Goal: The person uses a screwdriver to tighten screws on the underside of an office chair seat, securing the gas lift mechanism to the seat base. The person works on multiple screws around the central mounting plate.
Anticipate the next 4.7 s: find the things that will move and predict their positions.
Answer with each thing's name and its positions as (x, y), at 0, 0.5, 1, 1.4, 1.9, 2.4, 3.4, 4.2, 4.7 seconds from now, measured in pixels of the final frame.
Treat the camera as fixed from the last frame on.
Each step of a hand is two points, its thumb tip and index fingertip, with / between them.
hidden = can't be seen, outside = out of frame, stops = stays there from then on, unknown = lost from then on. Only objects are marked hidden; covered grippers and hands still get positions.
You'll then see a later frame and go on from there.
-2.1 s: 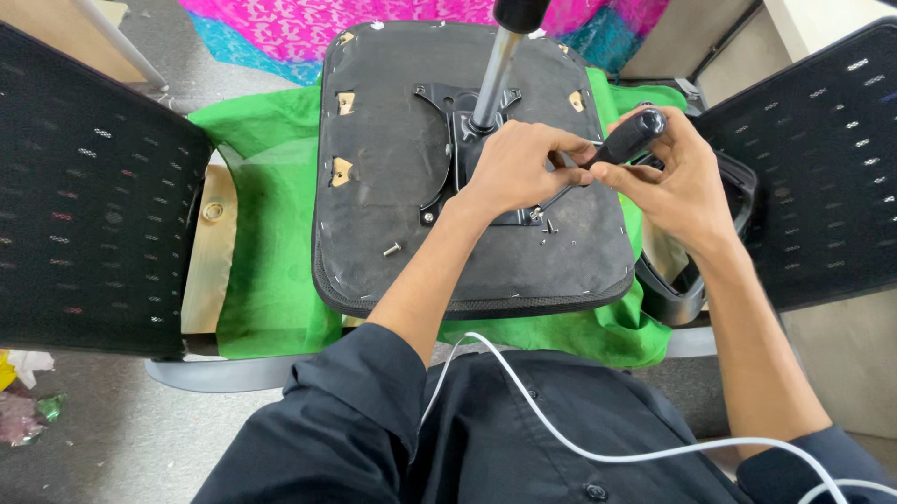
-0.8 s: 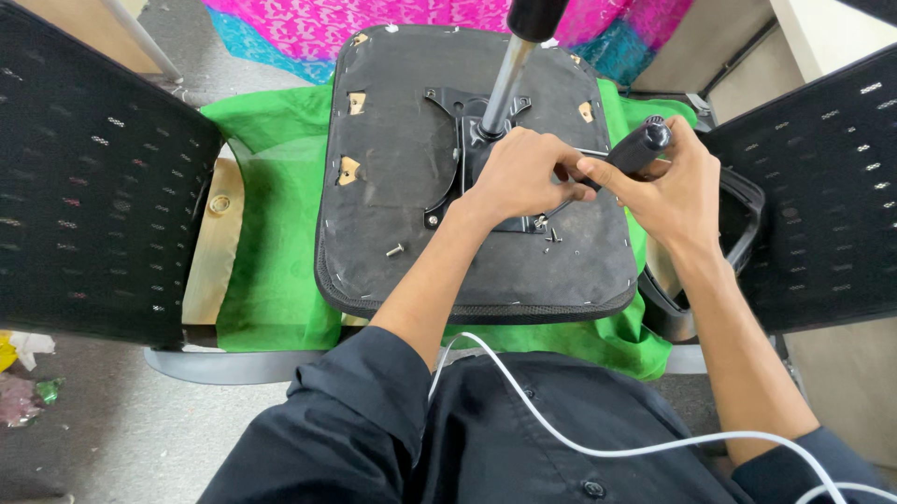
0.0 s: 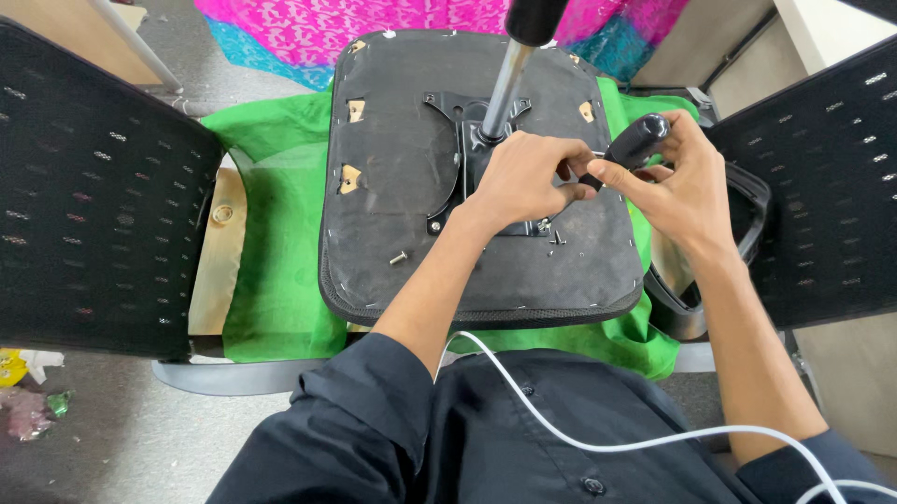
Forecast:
right hand: (595, 165)/(633, 132) (590, 171)/(633, 131) (590, 167)/(625, 141) (604, 174)/(623, 122) (601, 183)/(625, 126) (589, 180)/(621, 135) (598, 181)/(627, 137) (594, 180)/(613, 122) (598, 184)/(617, 133)

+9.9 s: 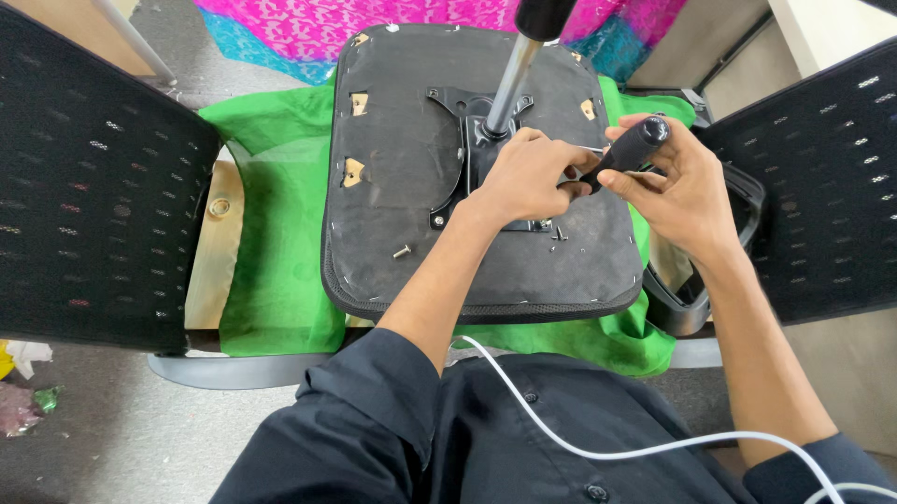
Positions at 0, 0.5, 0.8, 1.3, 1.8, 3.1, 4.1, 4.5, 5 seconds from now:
right hand: (607, 182)/(629, 131) (592, 180)/(624, 139) (599, 178)/(635, 149) (604, 183)/(618, 153) (605, 182)/(621, 137) (593, 183)/(623, 158) (592, 185)/(620, 159) (597, 185)/(616, 151) (596, 185)/(616, 144)

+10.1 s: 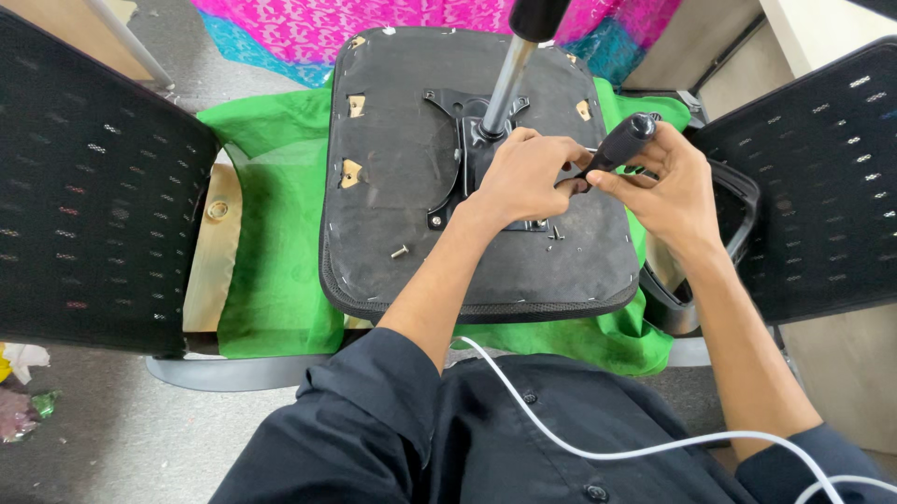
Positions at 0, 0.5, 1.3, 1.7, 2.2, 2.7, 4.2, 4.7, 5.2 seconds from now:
right hand: (592, 179)/(618, 146) (592, 176)/(613, 132) (582, 179)/(613, 150) (581, 174)/(605, 130) (579, 180)/(606, 135) (572, 179)/(611, 146) (575, 170)/(613, 137) (578, 172)/(613, 139) (585, 172)/(606, 123)

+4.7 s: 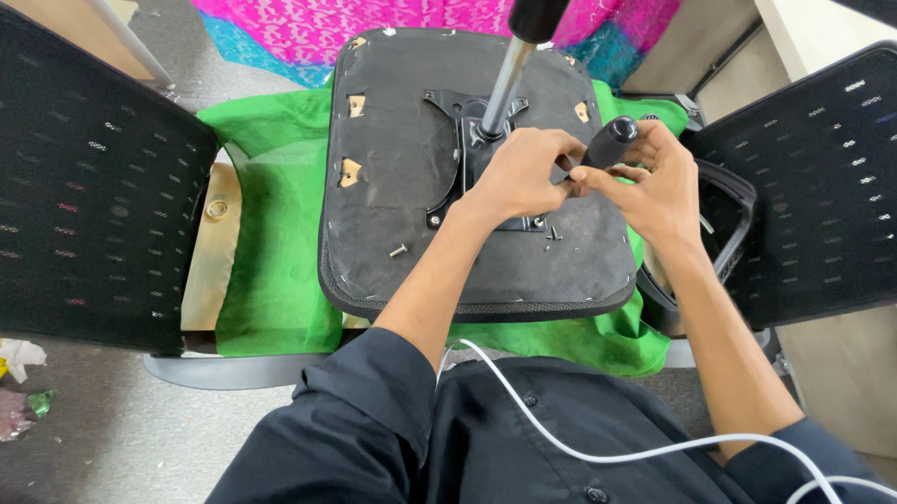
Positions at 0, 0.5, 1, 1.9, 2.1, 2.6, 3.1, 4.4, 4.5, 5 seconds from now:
right hand: (578, 174)/(613, 142) (585, 174)/(606, 125) (576, 174)/(616, 146) (577, 177)/(608, 137) (585, 174)/(602, 124) (575, 177)/(608, 142) (584, 171)/(622, 138) (585, 169)/(613, 118) (584, 170)/(602, 121) (577, 172)/(618, 147)

